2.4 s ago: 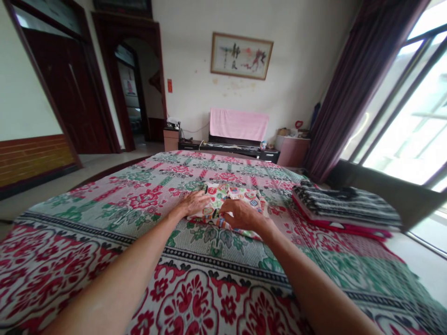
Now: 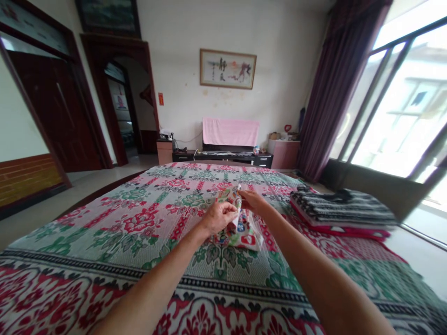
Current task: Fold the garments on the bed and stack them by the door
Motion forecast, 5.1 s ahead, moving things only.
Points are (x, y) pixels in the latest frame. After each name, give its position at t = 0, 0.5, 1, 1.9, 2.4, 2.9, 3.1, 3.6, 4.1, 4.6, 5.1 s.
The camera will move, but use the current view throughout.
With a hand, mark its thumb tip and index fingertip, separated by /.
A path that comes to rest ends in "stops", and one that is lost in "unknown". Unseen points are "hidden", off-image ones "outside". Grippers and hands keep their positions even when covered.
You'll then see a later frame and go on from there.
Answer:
white shirt with colorful prints: (238, 221) (237, 220) (238, 221) (236, 218) (226, 213) (215, 221) (215, 221) (214, 221) (214, 207) (218, 222) (217, 222)
left hand: (236, 213)/(238, 215) (234, 219)/(234, 217) (234, 230)/(233, 223) (241, 239)/(243, 241) (201, 219)/(207, 222) (177, 230)/(194, 227) (180, 230)/(193, 228) (180, 229)/(193, 227) (189, 203)/(194, 202) (194, 211)/(192, 208) unknown
right hand: (235, 191)/(235, 195) (241, 203)/(243, 196) (247, 208)/(246, 199) (243, 200)/(242, 192) unknown

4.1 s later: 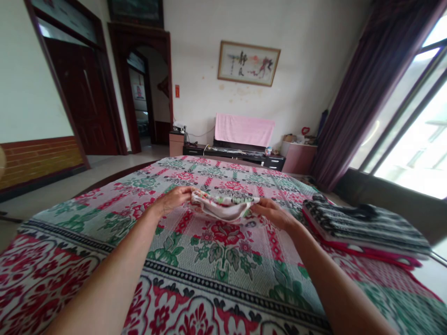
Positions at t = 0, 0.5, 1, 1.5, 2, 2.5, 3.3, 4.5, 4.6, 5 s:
white shirt with colorful prints: (222, 206) (224, 221) stops
left hand: (197, 198)/(202, 198) (201, 207)/(199, 204) unknown
right hand: (249, 207)/(245, 210) (249, 207)/(247, 208) (246, 209)/(244, 211) (253, 208)/(251, 206) (247, 207)/(244, 210) (257, 206)/(259, 217) (254, 210)/(253, 215) (244, 210)/(241, 210) (245, 207)/(241, 207) (249, 200)/(246, 199)

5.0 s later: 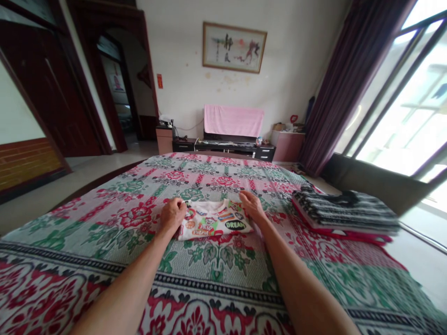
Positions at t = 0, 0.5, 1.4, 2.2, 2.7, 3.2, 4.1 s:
white shirt with colorful prints: (214, 221) (214, 220) (217, 221) (216, 221) (216, 218) (214, 220) (209, 202)
left hand: (182, 203)/(183, 203) (182, 204)/(187, 198) (218, 204)/(218, 208) (219, 205)/(215, 209) (214, 203)/(215, 203) (205, 194)/(203, 193) (187, 191)/(186, 192)
right hand: (241, 196)/(238, 194) (242, 201)/(238, 199) (239, 200)/(235, 200) (241, 202)/(238, 201) (241, 200)/(239, 197) (243, 201)/(242, 197) (231, 191)/(229, 191)

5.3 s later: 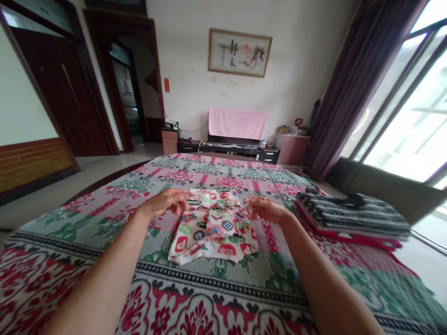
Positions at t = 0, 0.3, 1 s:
left hand: (189, 199)/(194, 200) (198, 206)/(197, 206) (212, 219)/(204, 224)
right hand: (250, 203)/(245, 203) (240, 209)/(238, 209) (237, 217)/(234, 217)

